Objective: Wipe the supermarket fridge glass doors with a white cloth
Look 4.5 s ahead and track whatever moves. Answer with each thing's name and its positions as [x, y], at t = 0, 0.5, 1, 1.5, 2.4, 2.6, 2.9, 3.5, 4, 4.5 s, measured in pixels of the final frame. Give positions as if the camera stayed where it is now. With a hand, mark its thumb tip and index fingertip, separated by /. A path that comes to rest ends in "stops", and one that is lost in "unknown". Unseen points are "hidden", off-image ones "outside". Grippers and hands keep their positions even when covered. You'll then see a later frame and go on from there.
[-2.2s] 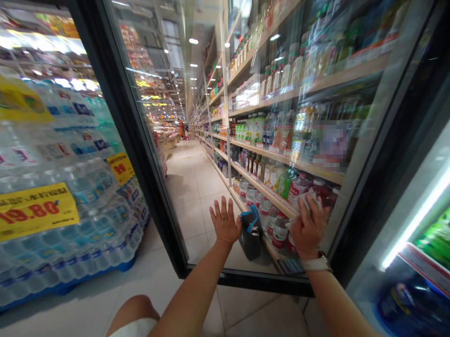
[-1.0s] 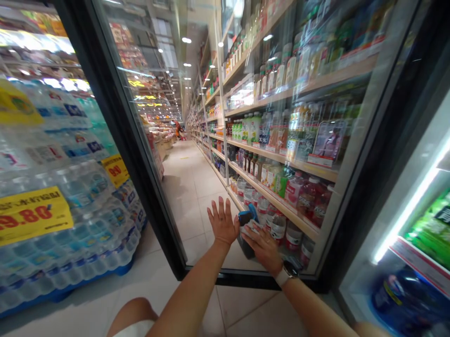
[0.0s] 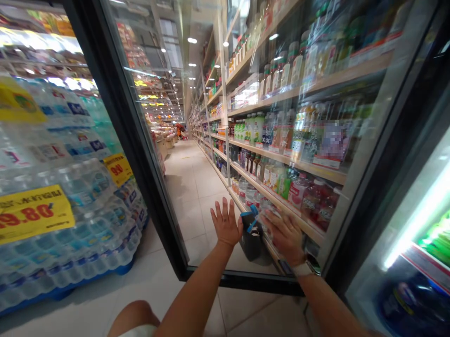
white cloth: [271, 220] [329, 204] [293, 212] [251, 238] [259, 224] [287, 207] [324, 197] [260, 226] [251, 236] [320, 199]
right hand: [274, 226]/[261, 218] [325, 216]/[334, 196] [284, 224]/[281, 210] [254, 250]/[240, 245] [261, 232]/[250, 227] [283, 216]/[272, 206] [319, 207]/[328, 189] [266, 236]/[250, 229] [255, 248]/[242, 244] [318, 209]/[322, 190]

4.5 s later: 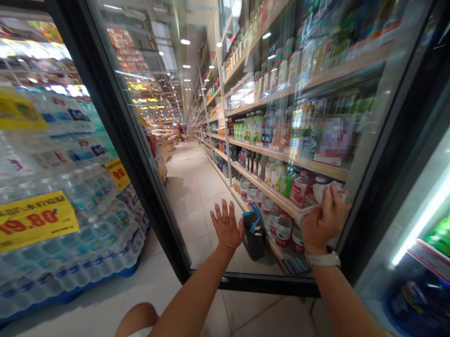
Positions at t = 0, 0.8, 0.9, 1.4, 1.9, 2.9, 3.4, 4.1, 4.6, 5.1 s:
white cloth: [321, 198] [254, 232] [253, 237] [253, 234] [305, 202] [271, 221] [253, 245] [271, 215] [313, 195] [259, 229]
right hand: [319, 207]/[323, 189] [260, 242]/[244, 236] [258, 249]/[243, 244] [258, 247]/[247, 243] [303, 211]/[290, 199] [275, 231]/[260, 222] [259, 256]/[245, 252] [275, 224]/[261, 217] [305, 209]/[309, 191] [264, 240]/[249, 232]

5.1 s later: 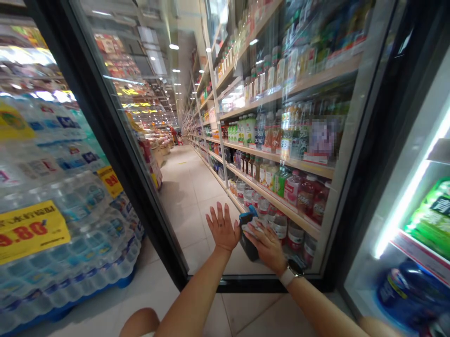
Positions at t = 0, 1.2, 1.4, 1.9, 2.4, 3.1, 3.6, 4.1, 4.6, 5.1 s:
white cloth: [254, 228] [322, 197] [311, 196] [255, 226] [246, 246] [326, 195] [284, 202] [245, 249] [256, 221] [311, 191]
right hand: [259, 239]/[244, 233] [319, 207]/[328, 187] [306, 207]/[315, 187] [262, 235]/[247, 228] [251, 257]/[239, 254] [321, 205]/[330, 185] [279, 217]/[273, 201] [250, 258]/[238, 255] [262, 229]/[249, 225] [309, 204]/[313, 184]

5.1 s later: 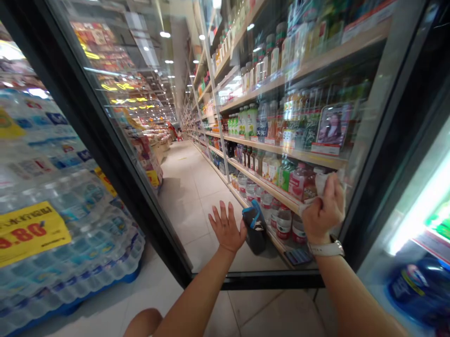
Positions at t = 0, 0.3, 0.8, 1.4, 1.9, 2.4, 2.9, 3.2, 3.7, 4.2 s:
white cloth: [323, 185] [289, 200] [253, 242] [325, 191] [266, 227] [254, 245] [310, 192] [295, 204] [262, 231] [288, 202]
left hand: [239, 220]/[229, 207] [240, 219]/[229, 207] [239, 220]/[229, 207] [245, 227]/[245, 212] stops
right hand: [321, 200]/[327, 177] [285, 213]/[275, 198] [257, 251]/[243, 249] [320, 206]/[317, 186] [270, 234]/[256, 227] [258, 255]/[245, 253] [303, 208]/[300, 190] [281, 217]/[285, 200] [263, 242]/[253, 234] [280, 213]/[274, 198]

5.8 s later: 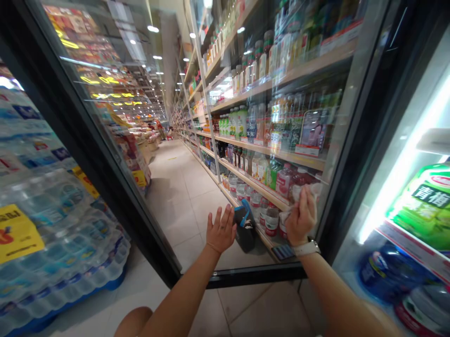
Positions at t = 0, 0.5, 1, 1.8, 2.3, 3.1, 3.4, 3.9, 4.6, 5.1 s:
white cloth: [303, 196] [247, 240] [256, 218] [263, 215] [240, 246] [319, 198] [291, 205] [238, 253] [270, 190] [246, 225]
right hand: [297, 206]/[301, 190] [252, 249]/[239, 245] [260, 226]/[247, 222] [265, 226]/[255, 215] [242, 253]/[231, 252] [314, 206]/[320, 190] [282, 219]/[281, 205] [244, 260]/[231, 259] [267, 205]/[255, 191] [248, 236]/[235, 230]

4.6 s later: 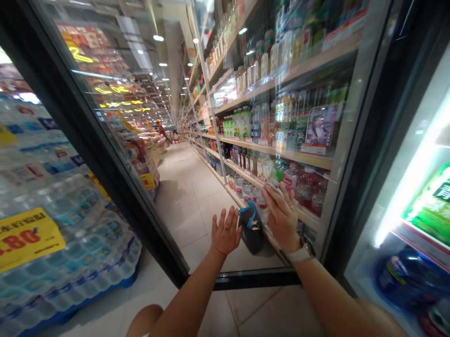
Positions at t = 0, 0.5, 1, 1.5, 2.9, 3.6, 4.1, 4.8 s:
white cloth: [274, 191] [250, 226] [250, 230] [268, 206] [285, 191] [249, 231] [299, 187] [247, 236]
right hand: [271, 206]/[259, 193] [253, 238]/[240, 232] [255, 242]/[242, 239] [267, 218]/[259, 204] [276, 207]/[277, 190] [255, 243]/[240, 238] [292, 203]/[293, 184] [253, 247]/[238, 243]

